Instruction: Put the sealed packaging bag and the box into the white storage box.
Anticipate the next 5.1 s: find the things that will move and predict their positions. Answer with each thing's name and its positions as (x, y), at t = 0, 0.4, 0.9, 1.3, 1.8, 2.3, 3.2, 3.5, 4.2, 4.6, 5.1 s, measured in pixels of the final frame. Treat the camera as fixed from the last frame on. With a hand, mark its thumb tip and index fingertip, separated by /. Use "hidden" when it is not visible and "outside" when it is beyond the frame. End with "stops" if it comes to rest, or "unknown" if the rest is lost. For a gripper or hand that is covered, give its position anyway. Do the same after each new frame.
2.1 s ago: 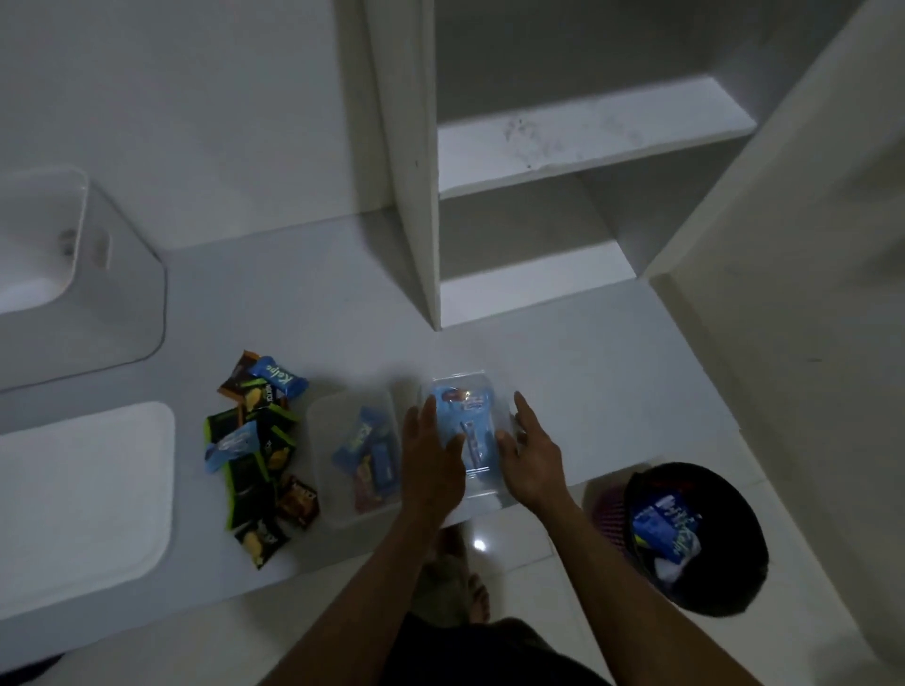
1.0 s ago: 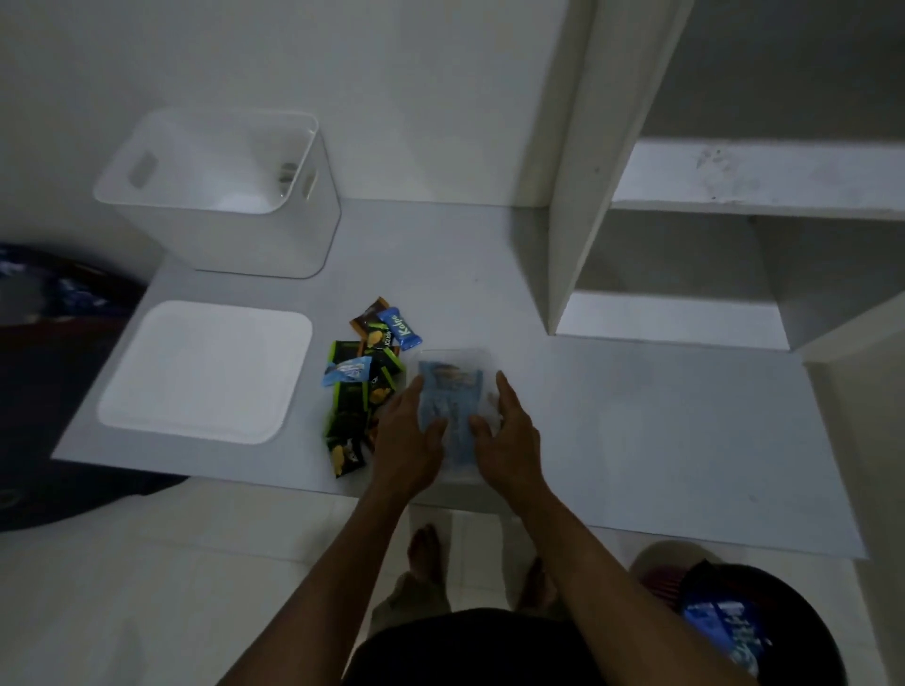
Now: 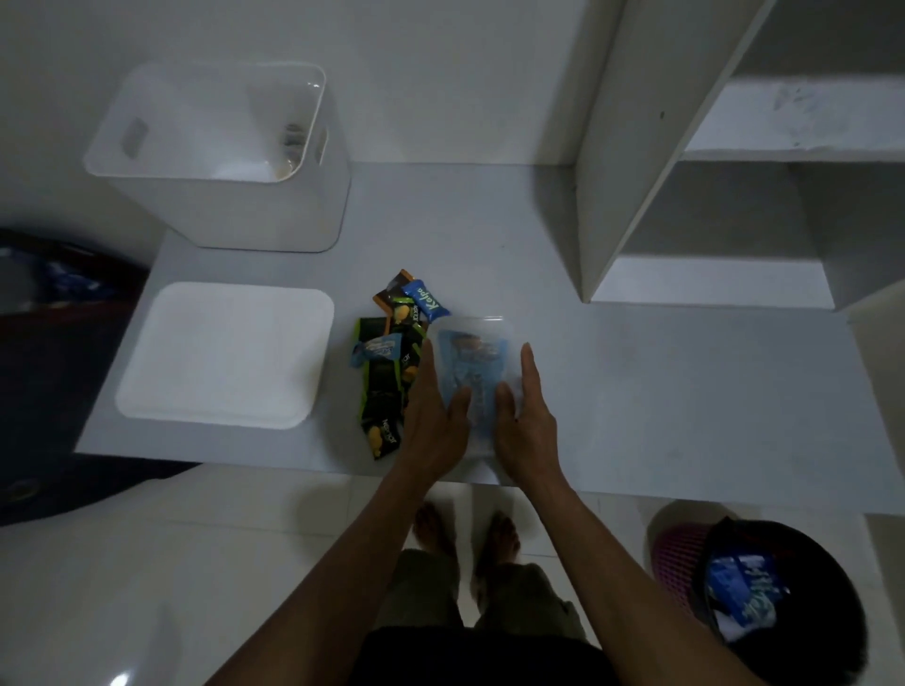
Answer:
clear plastic box with light blue packets: (472, 379) (354, 336) (46, 252) (36, 89) (173, 110) (212, 166) (220, 155) stops
clear plastic box with mixed snacks: hidden hidden (90, 323) (77, 170) (187, 166) hidden hidden hidden hidden hidden hidden
bunch of light blue and black-green snack packets: (378, 356) (378, 356) (378, 356) (378, 356) (378, 356) (378, 356) (378, 356) (378, 356) (378, 356) (396, 354) (386, 366)
bunch of black-green and brown snack packets: (382, 426) (382, 426) (382, 426) (382, 426) (382, 426) (382, 426) (382, 426) (382, 426) (382, 426) (381, 409) (447, 397)
left hand: (470, 380)/(432, 331) (341, 333)/(293, 284) outside outside (151, 101)/(128, 58) (198, 163)/(181, 128) (149, 113)/(137, 83) (113, 137)/(105, 105) (319, 364)/(317, 329) (395, 355)/(400, 331) (404, 387)/(393, 354)
right hand: (502, 383)/(527, 347) (369, 326)/(407, 284) (27, 239)/(81, 184) (13, 60)/(61, 10) (162, 94)/(199, 62) (202, 155)/(234, 122) (173, 122)/(208, 98) (165, 149)/(198, 127) (374, 402)/(415, 375) (373, 422)/(388, 397) (431, 404)/(452, 373)

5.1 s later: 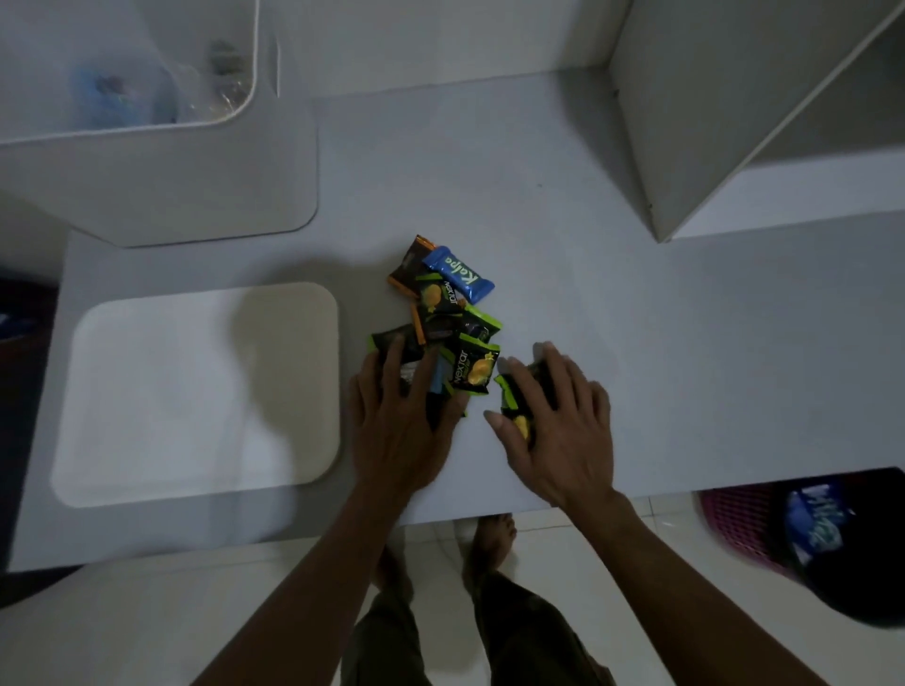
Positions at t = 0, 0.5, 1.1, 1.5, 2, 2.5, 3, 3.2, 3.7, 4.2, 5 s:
bunch of light blue and black-green snack packets: (420, 368) (412, 376) (423, 369) (434, 379) (383, 364) (108, 218) outside (99, 17) hidden hidden hidden
bunch of black-green and brown snack packets: (520, 399) (527, 379) (529, 371) (537, 369) (549, 356) (360, 172) outside outside hidden hidden hidden
bunch of black, green and orange snack packets: (465, 347) (465, 347) (465, 347) (465, 347) (465, 347) (465, 347) (465, 347) (465, 347) (465, 347) (465, 347) (465, 314)
left hand: (456, 395)/(430, 352) (452, 397)/(410, 358) (437, 379)/(401, 343) (437, 380)/(416, 356) (402, 344)/(371, 327) (18, 137)/outside outside outside outside (281, 162)/(280, 149) (444, 280)/(443, 267)
right hand: (499, 412)/(516, 364) (509, 379)/(526, 368) (513, 367)/(534, 355) (514, 360)/(537, 329) (529, 345)/(553, 307) (292, 127)/(339, 78) outside outside outside (511, 204)/(534, 194) (462, 331)/(478, 314)

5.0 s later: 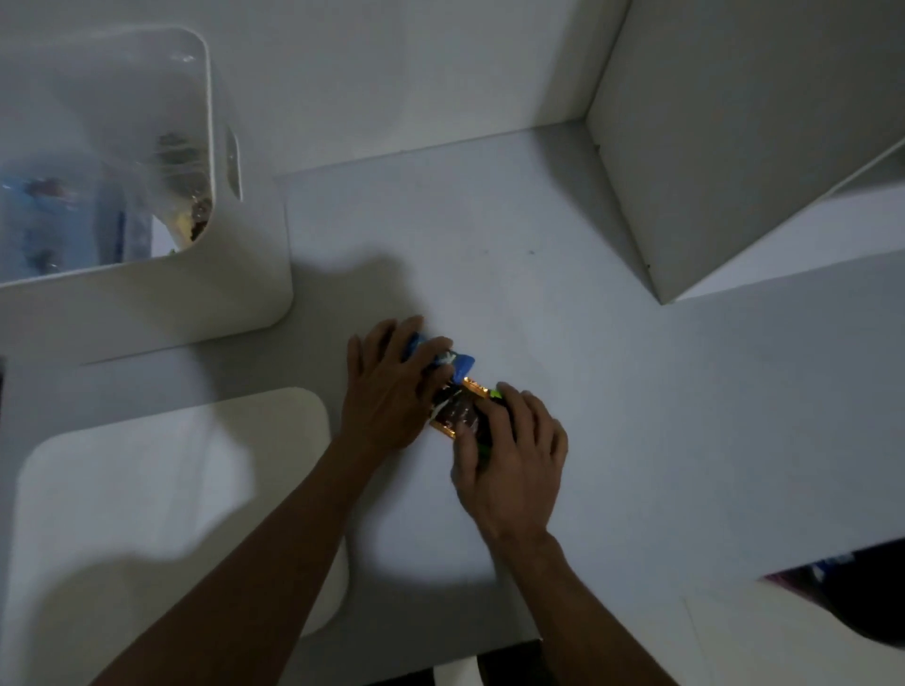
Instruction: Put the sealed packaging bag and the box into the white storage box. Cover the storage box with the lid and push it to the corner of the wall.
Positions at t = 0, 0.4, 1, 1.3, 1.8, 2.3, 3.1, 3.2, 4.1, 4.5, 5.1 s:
bunch of blue Kalpa and dark snack packets: (441, 361) (422, 369) (420, 372) (408, 386) (99, 315) outside hidden hidden hidden hidden hidden
bunch of black, green and orange snack packets: (471, 409) (496, 379) (493, 377) (500, 399) (398, 291) (27, 82) hidden hidden hidden hidden hidden
white storage box lid: (172, 545) (172, 545) (172, 545) (172, 545) (172, 545) (172, 545) (172, 545) (172, 545) (172, 545) (167, 543) (52, 639)
left hand: (443, 370)/(439, 350) (447, 382)/(424, 354) (440, 368)/(419, 345) (427, 381)/(404, 355) (144, 279)/(107, 248) outside outside outside (27, 625)/outside (63, 570)/outside outside
right hand: (469, 427)/(483, 404) (476, 388)/(494, 367) (476, 363)/(500, 330) (474, 384)/(513, 342) (339, 260)/(429, 176) outside (39, 98)/(98, 79) (25, 119)/(92, 90) (270, 568)/(326, 506) (265, 527)/(332, 473) (185, 636)/(313, 538)

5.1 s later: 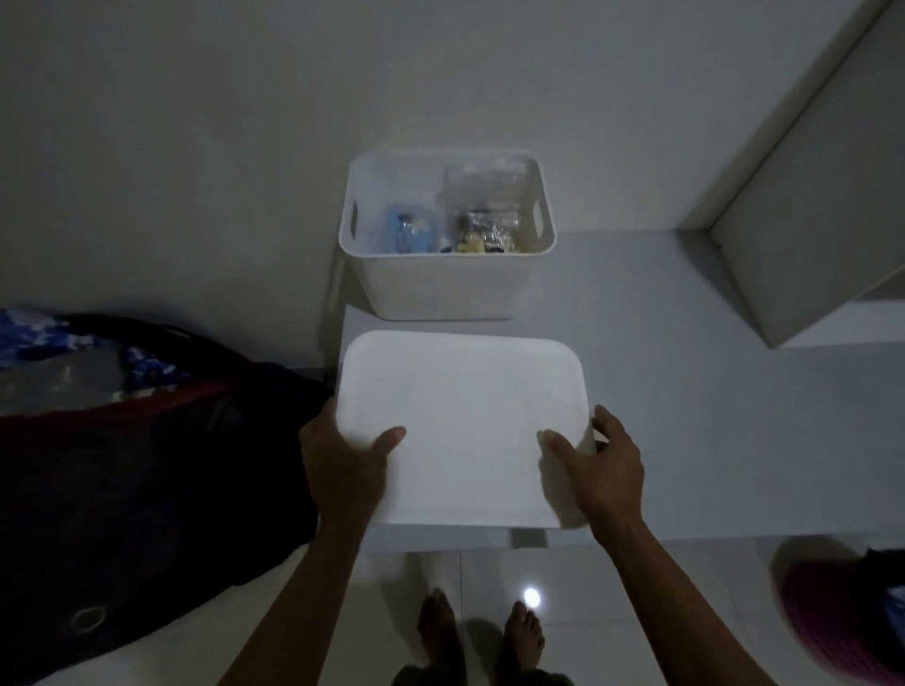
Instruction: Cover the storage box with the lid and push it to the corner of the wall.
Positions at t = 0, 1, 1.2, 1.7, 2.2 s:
white storage box lid: (464, 429) (448, 234) (450, 214) (445, 205) (447, 202)
left hand: (405, 427)/(351, 411) (401, 242)/(319, 204) (410, 225)/(333, 194) (408, 215)/(342, 188) (407, 203)/(350, 184)
right hand: (547, 432)/(597, 409) (524, 240)/(583, 216) (518, 216)/(568, 197) (509, 207)/(554, 192) (513, 197)/(552, 183)

